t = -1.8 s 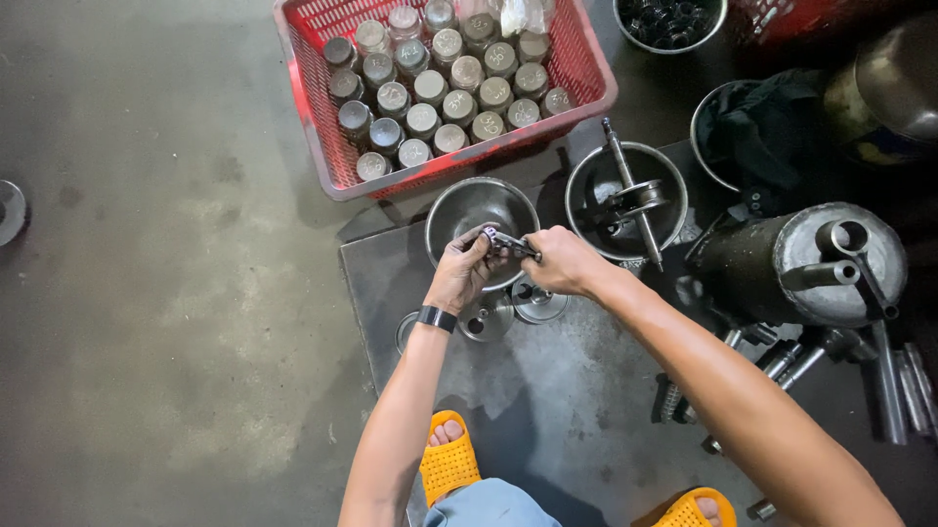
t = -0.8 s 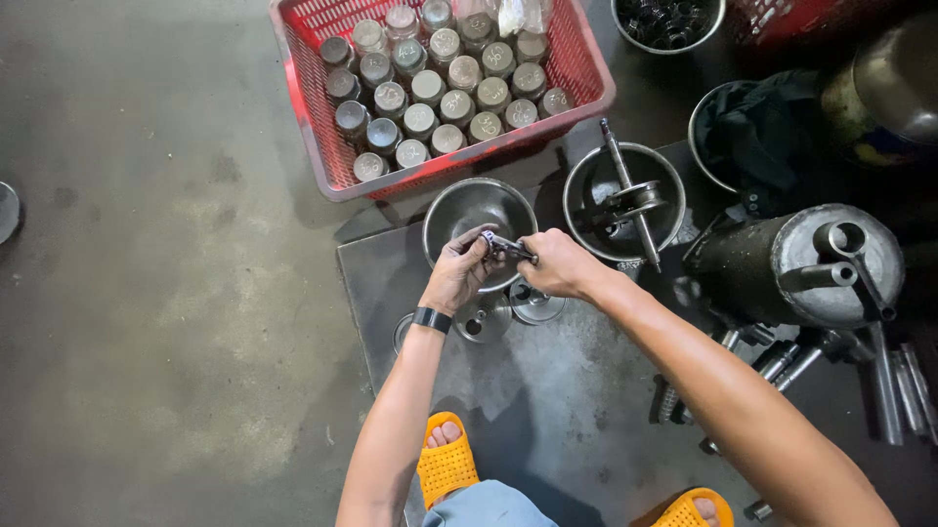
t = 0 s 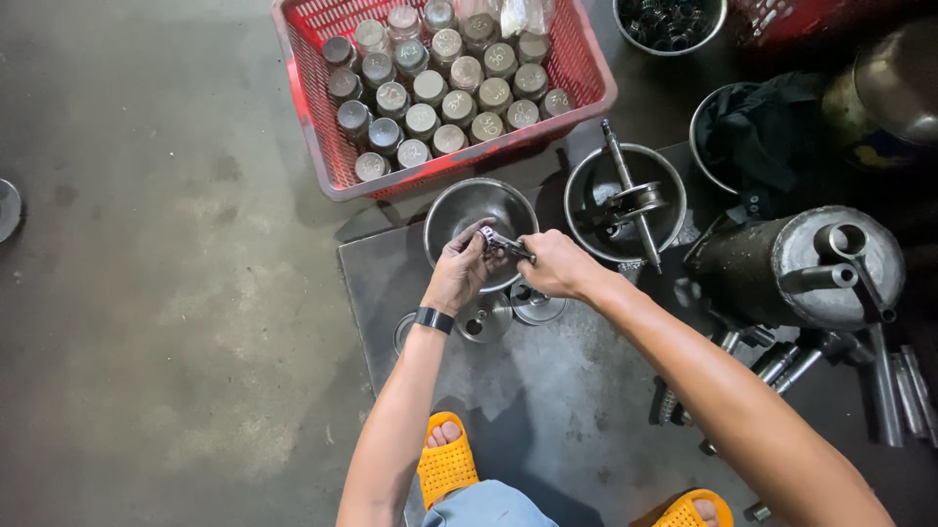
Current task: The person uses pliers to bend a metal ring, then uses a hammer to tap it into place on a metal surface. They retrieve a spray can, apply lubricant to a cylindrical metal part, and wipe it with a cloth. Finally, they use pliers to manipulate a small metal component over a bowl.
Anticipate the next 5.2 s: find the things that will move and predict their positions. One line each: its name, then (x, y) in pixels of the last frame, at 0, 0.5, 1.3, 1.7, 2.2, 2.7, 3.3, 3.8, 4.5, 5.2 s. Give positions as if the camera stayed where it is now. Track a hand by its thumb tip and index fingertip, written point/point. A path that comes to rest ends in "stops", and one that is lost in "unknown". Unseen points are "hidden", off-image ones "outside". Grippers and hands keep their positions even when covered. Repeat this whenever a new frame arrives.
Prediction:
metal pliers: (514, 249) (514, 243) (517, 246) (511, 240) (515, 246) (517, 239) (515, 244) (514, 241) (518, 248) (542, 238)
left hand: (478, 235)/(492, 222) (486, 238)/(493, 234) (478, 233)/(493, 226) (480, 233)/(488, 230) (479, 237)/(488, 233) (478, 233)/(489, 224) (474, 231)/(489, 223) (486, 236)/(492, 231) (480, 238)/(496, 235) (471, 233)/(475, 232)
right hand: (522, 264)/(523, 256) (533, 257)/(538, 253) (521, 260)/(523, 253) (523, 253)/(534, 248) (521, 259)/(526, 256) (527, 255)/(536, 247) (519, 260)/(521, 251) (531, 255)/(538, 251) (518, 263)/(521, 257) (554, 251)/(564, 249)

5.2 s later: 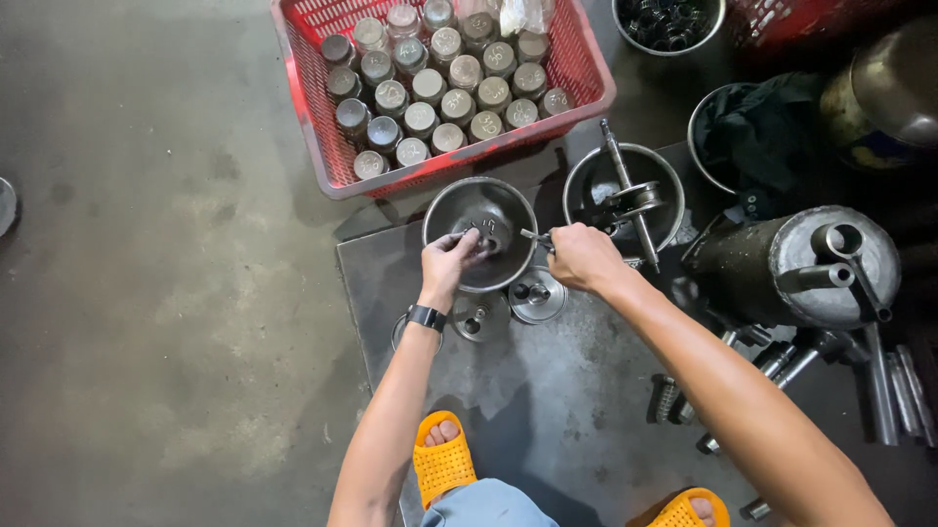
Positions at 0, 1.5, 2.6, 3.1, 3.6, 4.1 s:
metal pliers: (542, 240) (524, 246) (516, 250) (515, 248) (525, 243) (530, 243)
right hand: (554, 253)/(564, 251) (534, 259)/(541, 256) (523, 265)/(526, 261) (532, 267)/(536, 260) (534, 259)/(547, 256) (541, 257)/(552, 256)

